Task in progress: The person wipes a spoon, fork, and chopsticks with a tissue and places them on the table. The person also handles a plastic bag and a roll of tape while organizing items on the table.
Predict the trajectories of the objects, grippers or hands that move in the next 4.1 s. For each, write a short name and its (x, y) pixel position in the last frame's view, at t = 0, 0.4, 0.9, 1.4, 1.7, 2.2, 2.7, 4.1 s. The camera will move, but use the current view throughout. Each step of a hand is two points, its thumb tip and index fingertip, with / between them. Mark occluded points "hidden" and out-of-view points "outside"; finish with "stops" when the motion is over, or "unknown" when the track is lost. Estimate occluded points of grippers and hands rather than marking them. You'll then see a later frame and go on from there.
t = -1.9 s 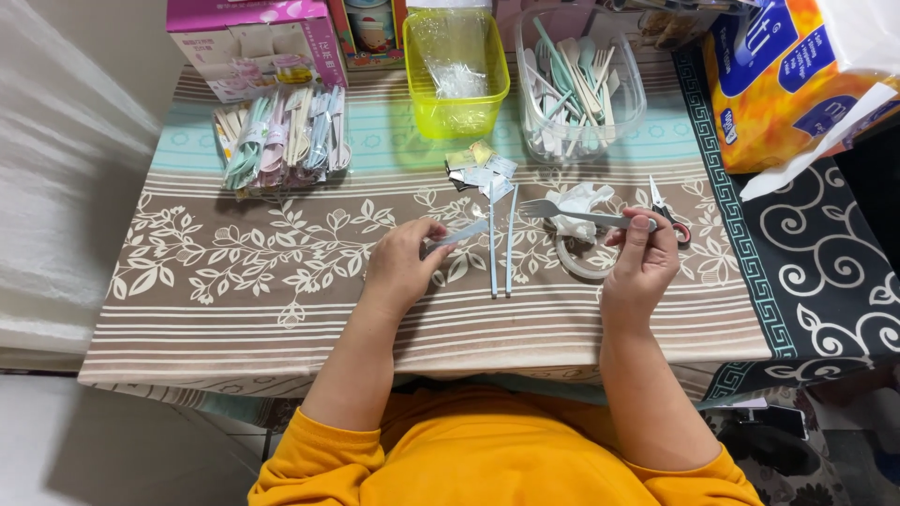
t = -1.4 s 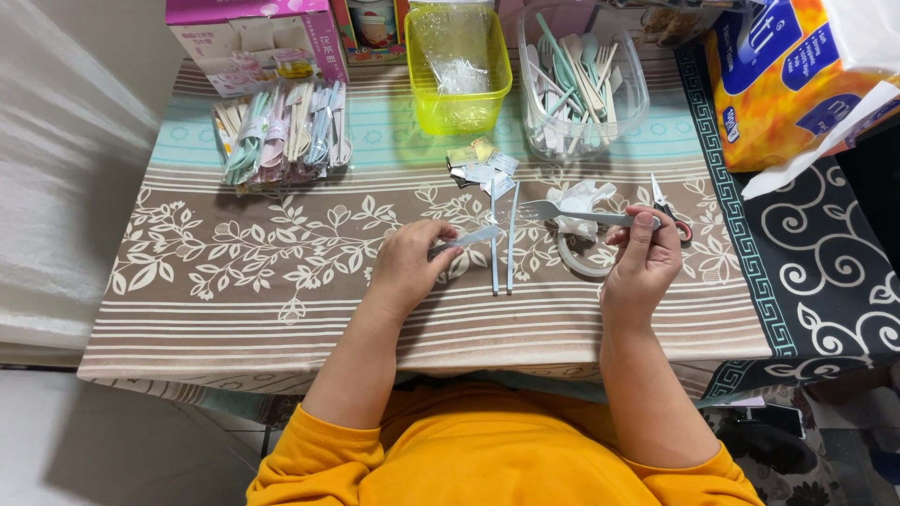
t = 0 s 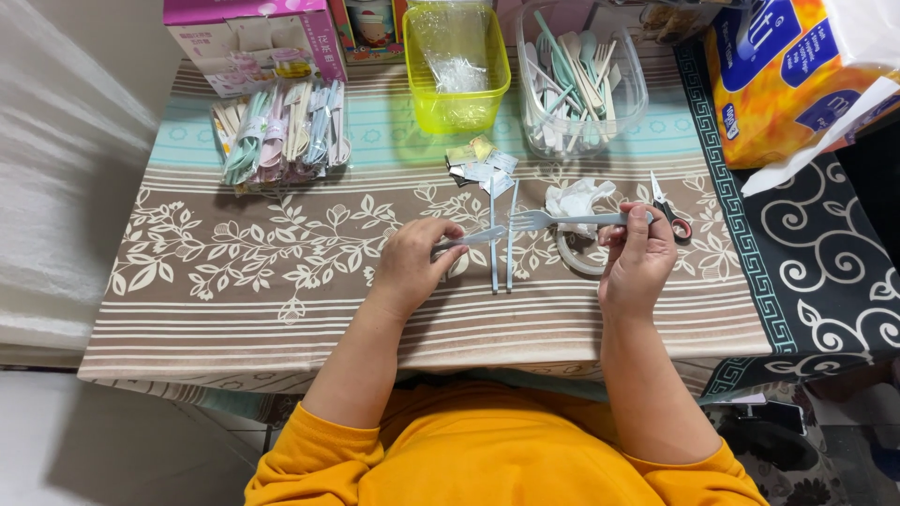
light blue plastic fork: (574, 219) (584, 216) (527, 230) (512, 237) (504, 238) (492, 242) (489, 238) (438, 211)
light blue spoon in clear plastic bag: (464, 240) (462, 239) (460, 247) (466, 248) (465, 248) (473, 248) (469, 243) (434, 214)
left hand: (464, 249)/(461, 234) (464, 248)/(460, 234) (473, 252)/(469, 234) (482, 255)/(479, 233) (481, 253)/(479, 231) (484, 250)/(484, 227) (464, 260)/(464, 223) (473, 248)/(461, 231)
right hand: (641, 208)/(627, 210) (654, 210)/(640, 207) (580, 214)/(569, 214) (558, 224)/(566, 208) (561, 218)/(565, 212) (537, 236)/(529, 224) (555, 223)/(557, 218) (579, 218)/(570, 210)

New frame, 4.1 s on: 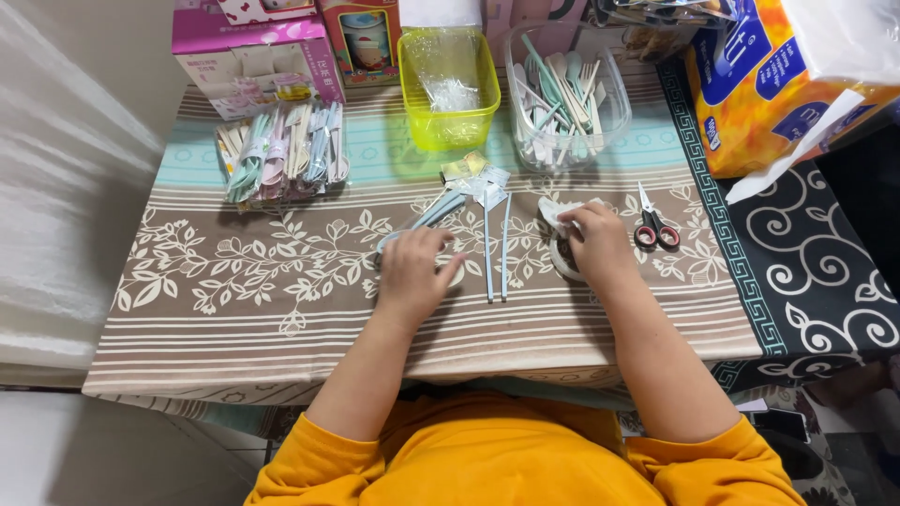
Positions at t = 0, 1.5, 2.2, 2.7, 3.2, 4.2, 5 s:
light blue chopstick: (488, 253) (517, 291) (478, 267) (519, 267) (538, 277) (513, 288) (545, 276)
crumpled white tissue: (560, 215) (522, 284) (500, 309) (557, 250) (540, 275) (569, 265) (515, 291)
left hand: (468, 259)/(455, 242) (520, 300)/(528, 286) (465, 249)/(464, 230) (479, 288)/(467, 282) (503, 298)/(493, 267) (462, 310)/(458, 302) (494, 298)/(489, 252)
right hand: (569, 228)/(560, 220) (509, 292)/(505, 280) (507, 305)/(508, 301) (561, 268)/(560, 255) (548, 281)/(547, 278) (566, 282)/(564, 273) (526, 298)/(534, 305)

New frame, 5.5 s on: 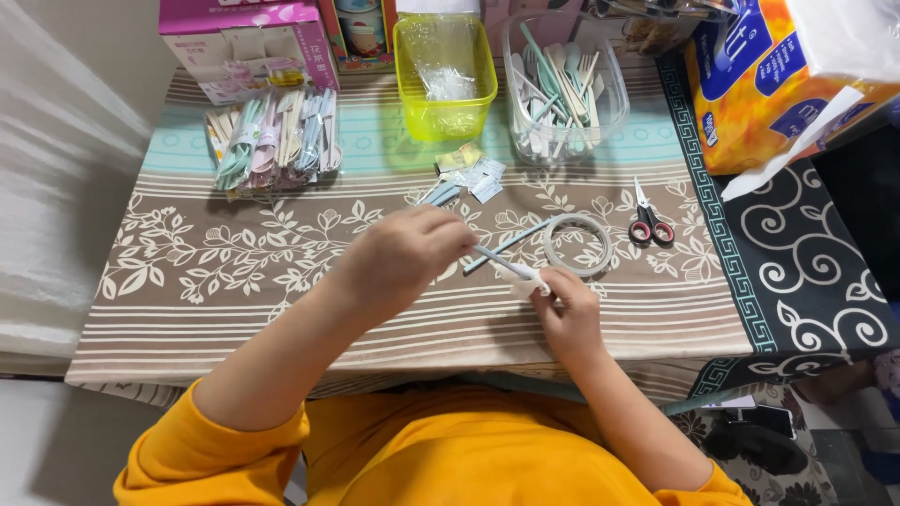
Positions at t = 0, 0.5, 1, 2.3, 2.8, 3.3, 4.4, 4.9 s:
light blue plastic fork: (439, 195) (439, 195) (439, 195) hidden (429, 202) (452, 198) (467, 209) (464, 205)
light blue spoon in clear plastic bag: (436, 197) (436, 197) (436, 197) (436, 197) (430, 197) (455, 193) (469, 204) (469, 200)
light blue chopstick: (501, 261) (535, 264) (560, 261) (476, 193) (548, 166) (568, 161) (498, 192) (480, 202)
crumpled white tissue: (527, 278) (563, 244) (530, 269) (556, 207) stops
left hand: (465, 246)/(466, 245) (481, 295)/(478, 287) (476, 290)/(475, 264) (464, 196)/(465, 188) (431, 228)/(414, 199) (440, 221)/(439, 201) (457, 231)/(457, 200) (453, 224)/(459, 200)
right hand: (528, 285)/(526, 282) (565, 255)/(561, 255) (536, 275)/(540, 287) (536, 192)/(528, 186) (619, 135)/(595, 150) (660, 133)/(632, 147) (538, 171)/(530, 167) (529, 175)/(535, 175)

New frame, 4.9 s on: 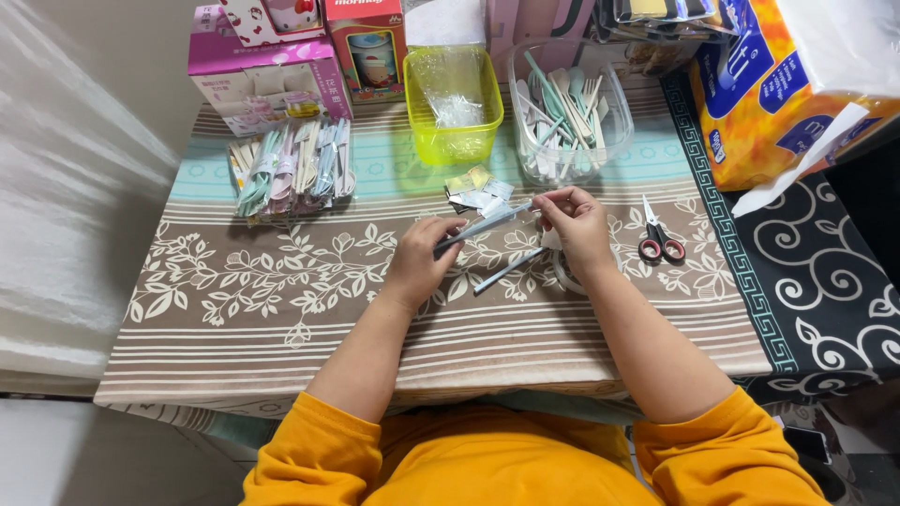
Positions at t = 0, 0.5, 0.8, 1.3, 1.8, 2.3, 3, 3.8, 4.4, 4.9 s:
light blue plastic fork: (471, 229) (474, 239) (472, 257) (454, 234) (447, 236) (441, 238) (426, 243) stops
light blue spoon in clear plastic bag: (471, 229) (474, 239) (472, 257) (454, 233) (447, 235) (427, 243) stops
light blue chopstick: (487, 225) (491, 226) (477, 250) (456, 231) (449, 234) (444, 235) (434, 238) stops
light blue chopstick: (509, 270) (509, 270) (509, 270) (509, 270) (501, 273) (510, 217) (446, 222) (505, 239) (439, 246) (496, 220)
crumpled white tissue: (550, 240) (550, 240) (550, 240) (560, 226) (489, 273) (510, 238) (501, 239) (519, 206) (461, 271) (527, 206)
left hand: (462, 246)/(466, 223) (472, 258)/(473, 227) (482, 258)/(480, 235) (444, 254)/(443, 236) (436, 252)/(430, 232) (477, 249)/(472, 212) (396, 209)/(391, 205) (488, 272)/(493, 252) (430, 216)/(441, 215) (461, 236)/(454, 241)
right hand: (534, 198)/(540, 198) (529, 205)/(534, 182) (533, 201)/(538, 179) (547, 220)/(554, 206) (500, 281)/(492, 273) (509, 233)/(501, 231) (495, 243)/(489, 240) (527, 216)/(522, 221) (473, 269)/(476, 267) (537, 200)/(526, 205)

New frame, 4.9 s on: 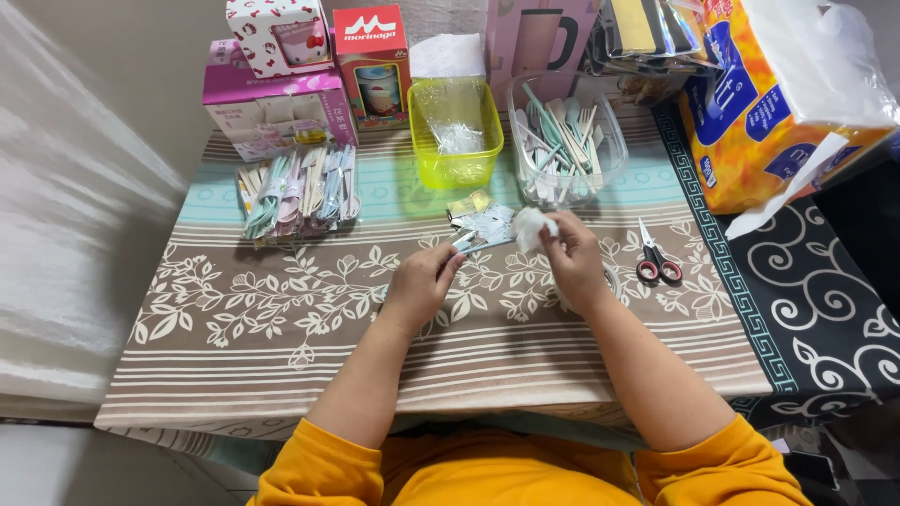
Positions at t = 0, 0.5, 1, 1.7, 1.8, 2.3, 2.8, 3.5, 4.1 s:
light blue chopstick: (499, 242) (533, 241) (466, 262) (440, 232) (441, 232) (472, 203) (450, 238) (403, 238) (524, 210)
crumpled white tissue: (532, 228) (570, 215) (470, 257) (492, 252) (491, 251) (511, 234) (488, 276) (542, 230) (545, 229)
left hand: (464, 257)/(457, 262) (489, 276)/(488, 257) (477, 265)/(480, 245) (403, 229)/(422, 212) (404, 229)/(409, 211) (431, 233)/(429, 224) (482, 265)/(479, 247) (417, 233)/(429, 221) (466, 272)/(441, 226)
right hand: (538, 223)/(528, 228) (566, 223)/(554, 229) (470, 283)/(480, 284) (497, 256)/(502, 260) (497, 257)/(503, 260) (508, 242)/(521, 258) (482, 271)/(490, 278) (558, 241)/(557, 225) (515, 253)/(509, 224)

